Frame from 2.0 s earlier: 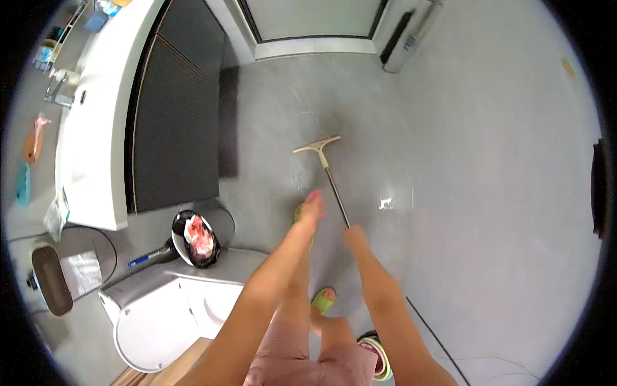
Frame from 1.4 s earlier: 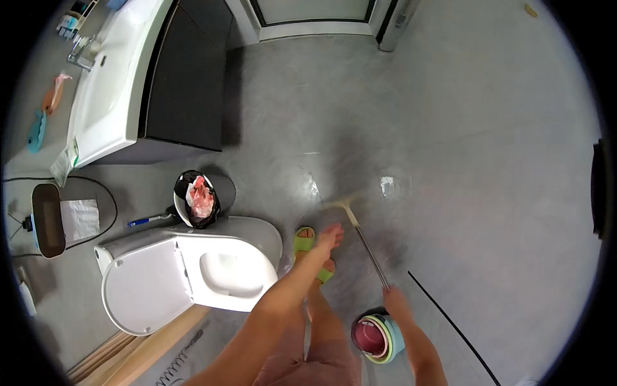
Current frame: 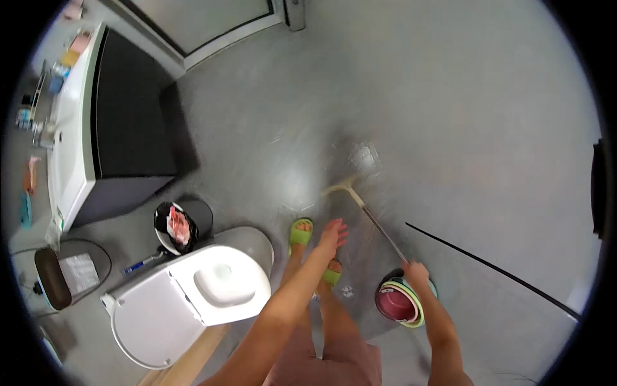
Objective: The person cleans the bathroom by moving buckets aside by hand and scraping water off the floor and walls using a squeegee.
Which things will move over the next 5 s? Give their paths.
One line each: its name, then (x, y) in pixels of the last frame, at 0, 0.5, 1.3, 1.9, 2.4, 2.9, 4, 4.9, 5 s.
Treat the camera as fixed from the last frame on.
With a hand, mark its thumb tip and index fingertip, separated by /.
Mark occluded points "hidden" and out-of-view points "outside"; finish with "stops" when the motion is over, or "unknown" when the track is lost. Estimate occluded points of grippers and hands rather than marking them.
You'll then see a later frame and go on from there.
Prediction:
long-handled cream squeegee: (362, 206) (330, 108) (367, 139) (396, 219) (395, 292) (355, 358) (336, 326) (340, 236) (333, 260)
left hand: (339, 218)/(340, 217) (334, 158)/(332, 156) (378, 186)/(375, 186) (391, 248)/(388, 243) (389, 317)/(387, 309) (366, 334)/(365, 329) (343, 319)/(342, 314) (306, 289)/(308, 284) (305, 297)/(307, 293)
right hand: (404, 260)/(410, 264) (347, 154)/(350, 157) (383, 203)/(383, 203) (404, 274)/(407, 279) (372, 334)/(368, 336) outside (319, 372)/(321, 372) (325, 288)/(329, 284) (320, 313)/(323, 311)

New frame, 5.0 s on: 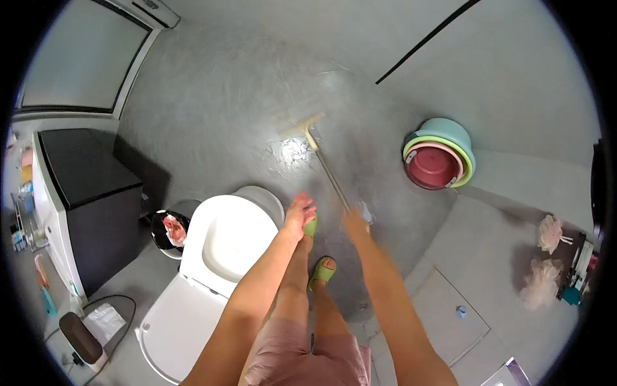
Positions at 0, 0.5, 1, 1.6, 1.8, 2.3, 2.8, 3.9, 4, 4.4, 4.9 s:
long-handled cream squeegee: (316, 150) (392, 275) (245, 135) (307, 195) (367, 233) (315, 247) (369, 254) (421, 236) (405, 190) (363, 77) (415, 128)
left hand: (303, 195)/(306, 193) (347, 232)/(350, 229) (275, 194)/(281, 190) (306, 225)/(310, 219) (340, 245)/(342, 239) (333, 273)/(335, 267) (322, 285)/(325, 278) (361, 260)/(363, 252) (365, 237)/(368, 230) (375, 168)/(374, 165) (382, 168)/(381, 167)
right hand: (347, 216)/(350, 213) (409, 322)/(414, 322) (292, 180)/(299, 176) (357, 241)/(363, 235) (414, 275)/(418, 271) (371, 251)/(376, 248) (418, 278)/(424, 275) (455, 280)/(458, 282) (444, 241)/(446, 244) (394, 122)/(391, 124) (427, 184)/(426, 191)

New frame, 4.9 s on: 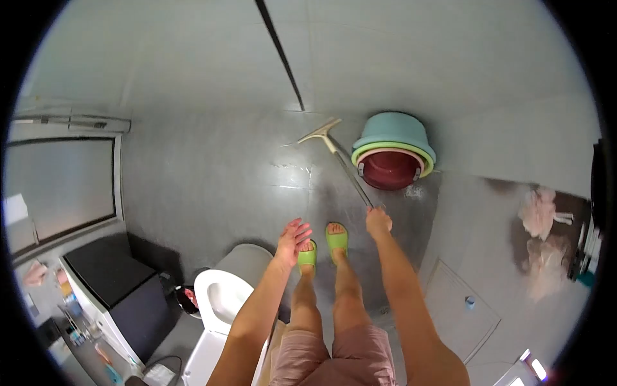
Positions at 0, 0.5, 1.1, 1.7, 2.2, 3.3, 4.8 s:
long-handled cream squeegee: (335, 152) (340, 193) (351, 232) (327, 213) (405, 253) (425, 222) (415, 212)
nested blue and green basins: (394, 133) (394, 133) (394, 133) (394, 133) (394, 133) (403, 141) (348, 174)
nested pink and red basins: (389, 168) (389, 168) (389, 168) (389, 168) (389, 168) (391, 175) (310, 200)
left hand: (294, 222)/(300, 217) (298, 243)/(301, 237) (347, 254)/(347, 248) (353, 257)/(356, 260) (414, 297)/(410, 299) (406, 139)/(400, 138) (353, 183)/(351, 176)
right hand: (367, 204)/(373, 209) (349, 255)/(352, 257) (389, 288)/(394, 290) (359, 270)/(359, 264) (414, 313)/(415, 310) (438, 274)/(440, 278) (428, 264)/(429, 257)

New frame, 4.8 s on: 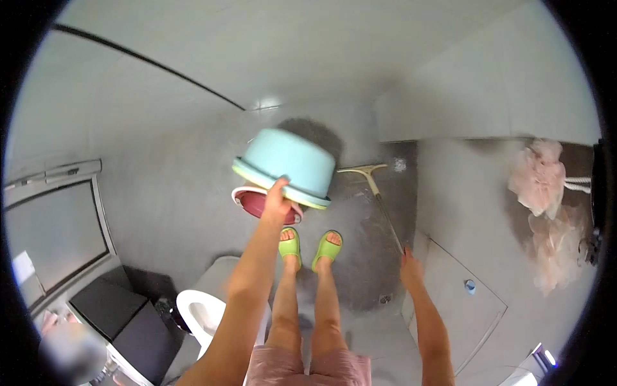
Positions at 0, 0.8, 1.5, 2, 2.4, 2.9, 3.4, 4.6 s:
long-handled cream squeegee: (377, 194) (335, 174) (365, 172) (359, 178) (334, 171) (197, 171) (130, 203) (109, 277)
nested blue and green basins: (287, 168) (307, 212) (317, 212) (322, 212) (313, 212) (195, 220) (146, 222) (133, 280)
nested pink and red basins: (258, 204) (240, 223) (317, 211) (323, 209) (320, 212) (201, 219) (146, 249) hidden
left hand: (286, 178)/(286, 170) (236, 233)/(210, 224) (320, 251)/(322, 243) (292, 227)/(268, 225) (283, 223)/(272, 222) (177, 254)/(183, 262) (136, 260)/(141, 259) (118, 265)/(122, 261)
right hand: (404, 253)/(406, 244) (370, 245)/(374, 234) (391, 246)/(396, 240) (388, 247)/(391, 240) (370, 243)/(374, 236) (241, 222)/(250, 215) (134, 198)/(136, 190) (108, 257)/(108, 255)

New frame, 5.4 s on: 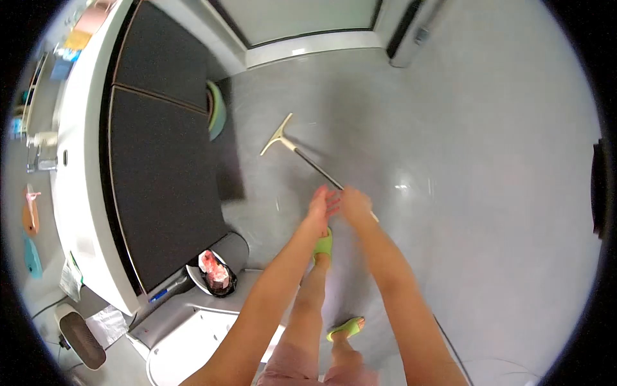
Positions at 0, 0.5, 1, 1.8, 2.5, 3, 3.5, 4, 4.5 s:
long-handled cream squeegee: (295, 150) (432, 265) (410, 357) (414, 241) (399, 324) (365, 286) (352, 314) (336, 304) (360, 352)
left hand: (323, 187)/(326, 185) (431, 310)/(431, 301) (409, 357)/(409, 351) (381, 308)/(382, 300) (393, 353)/(392, 346) (372, 320)/(373, 317) (369, 350)/(363, 341) (352, 336)/(351, 334) (363, 380)/(364, 373)
right hand: (345, 196)/(347, 192) (433, 307)/(433, 308) outside (402, 279)/(402, 277) (394, 372)/(395, 370) (368, 332)/(369, 325) (365, 356)/(366, 352) (350, 345)/(353, 343) outside

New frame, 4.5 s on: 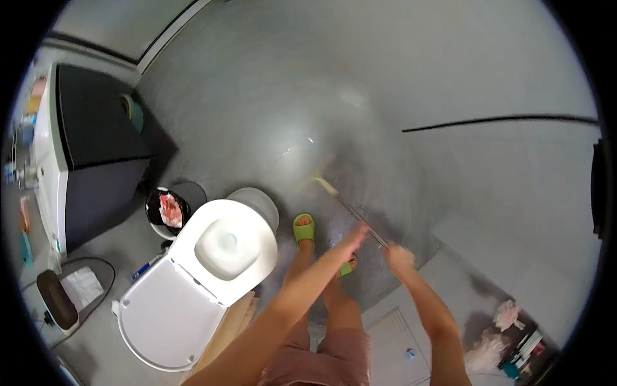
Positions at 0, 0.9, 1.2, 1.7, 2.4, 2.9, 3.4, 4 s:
long-handled cream squeegee: (336, 195) (421, 283) (413, 200) (424, 234) (389, 157) (435, 254) (492, 293) hidden
left hand: (367, 227)/(367, 223) (410, 289)/(406, 287) (418, 247)/(415, 245) (416, 240)/(409, 237) (387, 185)/(384, 183) (413, 247)/(408, 244) (477, 345)/(479, 335) (551, 337)/(555, 329)
right hand: (387, 248)/(391, 247) (426, 321)/(427, 324) (416, 253)/(414, 253) (431, 285)/(432, 288) (399, 199)/(395, 199) (435, 302)/(433, 305) (431, 356)/(428, 358) (519, 337)/(516, 337)

